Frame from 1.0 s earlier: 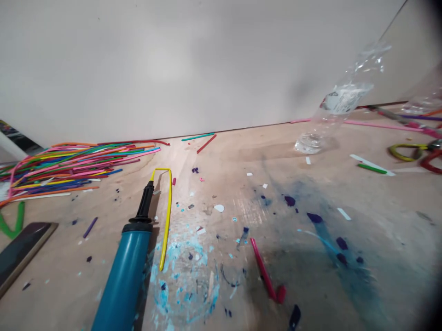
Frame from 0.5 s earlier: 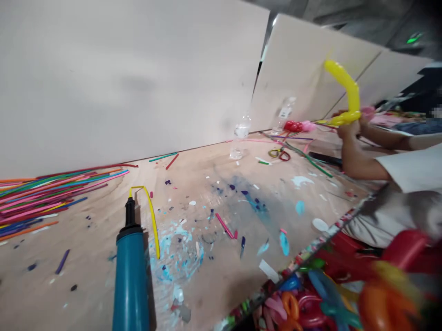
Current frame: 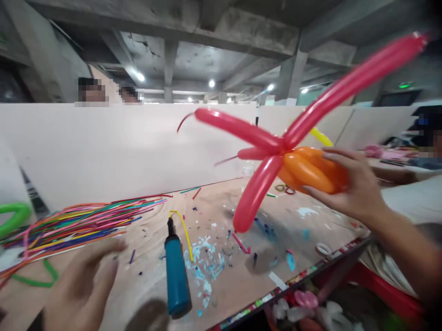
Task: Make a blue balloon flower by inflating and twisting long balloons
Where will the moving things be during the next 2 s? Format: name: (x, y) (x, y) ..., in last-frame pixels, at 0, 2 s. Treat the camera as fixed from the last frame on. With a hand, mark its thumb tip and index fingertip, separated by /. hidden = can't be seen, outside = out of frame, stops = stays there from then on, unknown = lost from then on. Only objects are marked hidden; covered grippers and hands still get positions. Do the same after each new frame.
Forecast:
orange and red balloon flower: (294, 158) (165, 220)
left hand: (118, 244)/(118, 229) (162, 222)/(169, 218)

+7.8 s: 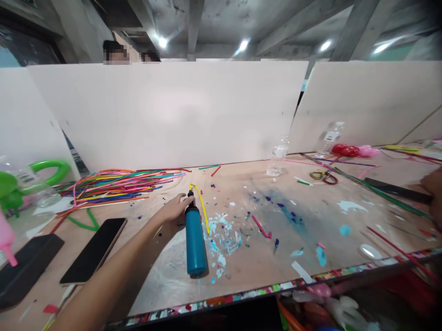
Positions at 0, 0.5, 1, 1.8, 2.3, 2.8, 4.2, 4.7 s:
teal hand pump with black nozzle: (195, 237) (195, 237) (195, 237) (195, 237) (203, 232) (218, 229) (195, 242) (195, 242)
uninflated yellow long balloon: (203, 204) (203, 204) (203, 204) (199, 200) (199, 198) (172, 192) (169, 159) (169, 159)
uninflated blue long balloon: hidden hidden hidden (176, 168) (178, 170) (181, 174) (195, 155) (195, 151)
left hand: (193, 199)/(189, 199) (185, 184)/(179, 193) (196, 188)/(193, 194) (184, 176)/(182, 187) (176, 168)/(174, 180) (154, 179)/(151, 183) (198, 161)/(200, 158) (198, 162)/(199, 160)

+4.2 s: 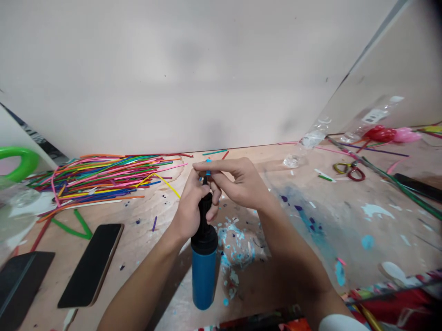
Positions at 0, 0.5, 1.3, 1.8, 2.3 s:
teal hand pump with black nozzle: (204, 257) (203, 256) (204, 258) (208, 259) (217, 278)
uninflated blue long balloon: (208, 171) (207, 164) (205, 164) (205, 164) (208, 190)
left hand: (213, 185)/(215, 173) (213, 185)/(213, 176) (213, 184)/(211, 182) (208, 176)/(210, 177) (211, 192)/(213, 203)
right hand: (212, 172)/(193, 169) (214, 175)/(190, 172) (213, 177)/(195, 183) (213, 181)/(191, 182) (221, 206)/(208, 206)

